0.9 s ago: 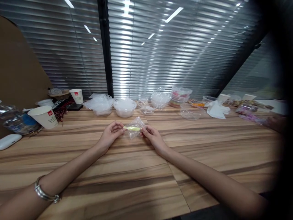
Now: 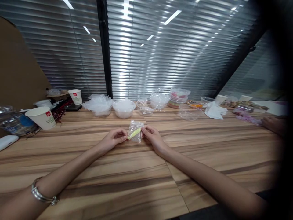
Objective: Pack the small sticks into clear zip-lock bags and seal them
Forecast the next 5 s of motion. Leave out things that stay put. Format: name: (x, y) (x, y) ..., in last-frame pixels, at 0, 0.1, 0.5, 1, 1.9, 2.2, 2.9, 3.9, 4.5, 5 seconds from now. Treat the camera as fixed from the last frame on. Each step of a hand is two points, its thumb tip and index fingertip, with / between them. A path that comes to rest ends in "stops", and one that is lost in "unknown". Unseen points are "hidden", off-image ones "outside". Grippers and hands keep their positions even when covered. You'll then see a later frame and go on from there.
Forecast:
clear zip-lock bag with yellow stick: (135, 132) (136, 130) (135, 129) (135, 132) (129, 135) (129, 134) (129, 135) (130, 136) (127, 133) (127, 133)
small beige stick: hidden hidden hidden hidden (179, 146) (179, 146) hidden hidden (143, 127) (140, 131)
left hand: (128, 137)/(128, 138) (128, 136)/(128, 136) (128, 135)/(126, 134) (128, 134)/(128, 132) (124, 128)/(124, 129) (123, 128)/(124, 129) (124, 129)/(125, 130) (125, 129)/(125, 129) (122, 126)/(122, 127) (122, 126)/(122, 127)
right hand: (143, 128)/(142, 133) (144, 127)/(143, 132) (143, 128)/(143, 131) (140, 132)/(141, 134) (138, 137)/(139, 140) (141, 138)/(143, 139) (169, 132)/(168, 132) (151, 142)/(141, 140) (146, 127)/(142, 125) (143, 132)/(139, 131)

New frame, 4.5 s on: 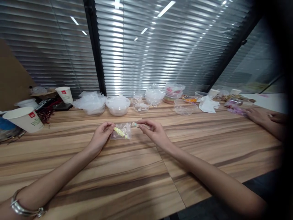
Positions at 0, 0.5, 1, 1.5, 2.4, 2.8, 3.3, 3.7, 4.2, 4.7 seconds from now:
clear zip-lock bag with yellow stick: (121, 131) (121, 132) (122, 134) (123, 136) (125, 136) (125, 138) (123, 140) (126, 143) (124, 143) (125, 140)
small beige stick: (136, 125) (134, 129) (136, 131) (136, 131) (135, 134) (133, 135) (131, 138) stops
left hand: (115, 125)/(116, 126) (115, 125)/(116, 126) (117, 127)/(117, 128) (118, 128)/(119, 129) (120, 130)/(119, 130) (121, 132)/(120, 131) (120, 131)/(120, 130) (131, 154)/(133, 132) (130, 152)/(131, 135) (130, 149)/(128, 131)
right hand: (141, 125)/(136, 123) (138, 131)/(133, 129) (137, 130)/(137, 132) (137, 130)/(137, 130) (137, 131)/(136, 134) (136, 131)/(136, 133) (134, 138)/(133, 142) (133, 137)/(132, 142) (133, 138)/(130, 140) (136, 138)/(134, 137)

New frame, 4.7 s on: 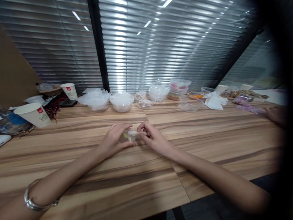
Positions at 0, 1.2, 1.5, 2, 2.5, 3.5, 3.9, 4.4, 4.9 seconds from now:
clear zip-lock bag with yellow stick: (130, 136) (129, 140) (130, 140) (133, 141) (133, 126) (134, 127) (133, 135) (131, 132) (132, 131)
small beige stick: (135, 133) (132, 137) (132, 138) (132, 132) (132, 126) (133, 127) (132, 136) (130, 132) (130, 132)
left hand: (134, 144)/(133, 126) (135, 149)/(134, 128) (135, 150)/(136, 130) (136, 152)/(140, 131) (125, 125)/(127, 120) (127, 130)/(126, 119) (130, 134)/(131, 129) (128, 130)/(127, 127) (127, 130)/(127, 124)
right hand: (140, 133)/(139, 133) (135, 139)/(137, 138) (135, 138)/(136, 135) (135, 137)/(132, 131) (142, 126)/(139, 122) (144, 126)/(139, 122) (142, 133)/(137, 134) (138, 134)/(134, 124) (137, 133)/(133, 132)

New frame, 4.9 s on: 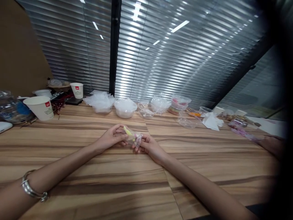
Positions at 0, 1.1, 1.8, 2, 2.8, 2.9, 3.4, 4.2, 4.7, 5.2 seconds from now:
clear zip-lock bag with yellow stick: (132, 137) (131, 143) (131, 147) (131, 148) (131, 147) (130, 142) (132, 146) (136, 148) (136, 153) (133, 147)
small beige stick: (131, 138) (130, 142) (131, 144) (132, 145) (127, 149) (127, 146) (134, 149) (137, 149) (138, 153) (134, 149)
left hand: (128, 136)/(128, 130) (123, 129)/(116, 110) (134, 146)/(136, 141) (134, 149)/(135, 143) (133, 144)/(134, 142) (131, 139)/(131, 137) (131, 144)/(129, 137) (130, 145)/(133, 145) (131, 146)/(137, 147) (128, 138)/(130, 133)
right hand: (137, 140)/(133, 139) (140, 141)/(136, 139) (137, 142)/(137, 143) (137, 145)/(140, 149) (138, 140)/(137, 136) (141, 134)/(140, 131) (135, 142)/(137, 134) (138, 140)/(136, 133) (136, 141)/(139, 140) (138, 138)/(141, 138)

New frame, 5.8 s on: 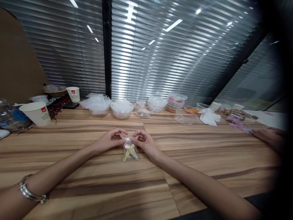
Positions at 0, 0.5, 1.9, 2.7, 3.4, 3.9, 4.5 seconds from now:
clear zip-lock bag with yellow stick: (130, 150) (127, 151) (126, 152) (122, 155) (125, 149) (126, 146) (127, 144)
small beige stick: (132, 152) (129, 153) (127, 155) (124, 158) (127, 152) (128, 150) (127, 147)
left hand: (126, 140)/(128, 135) (126, 142)/(127, 137) (127, 143)/(126, 146) (127, 145)/(125, 148) (125, 137)/(122, 141) (126, 140)/(126, 142) (127, 143)/(125, 143)
right hand: (133, 139)/(135, 136) (131, 141)/(131, 137) (132, 139)/(131, 139) (129, 145)/(128, 149) (132, 140)/(132, 144) (134, 139)/(137, 144) (134, 138)/(137, 143)

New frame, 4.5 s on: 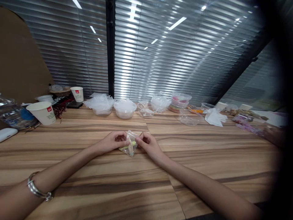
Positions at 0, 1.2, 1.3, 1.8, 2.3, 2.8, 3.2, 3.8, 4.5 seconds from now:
clear zip-lock bag with yellow stick: (130, 144) (134, 138) (134, 139) (134, 141) (131, 148) (129, 135) stops
small beige stick: (130, 147) (133, 141) (134, 142) (132, 145) (131, 153) (131, 136) (131, 139) (131, 137) (131, 136)
left hand: (131, 143)/(128, 143) (131, 142)/(127, 146) (132, 143)/(127, 146) (131, 145)/(129, 149) (131, 142)/(131, 145) (127, 135)/(129, 133) (129, 140)/(130, 138) (128, 137)/(129, 136) (128, 135)/(128, 136)
right hand: (137, 138)/(140, 143) (137, 138)/(136, 139) (136, 139)/(137, 141) (135, 142)/(134, 143) (133, 146)/(131, 146) (135, 141)/(133, 139) (135, 140)/(135, 142) (136, 138)/(135, 140) (138, 136)/(138, 136)

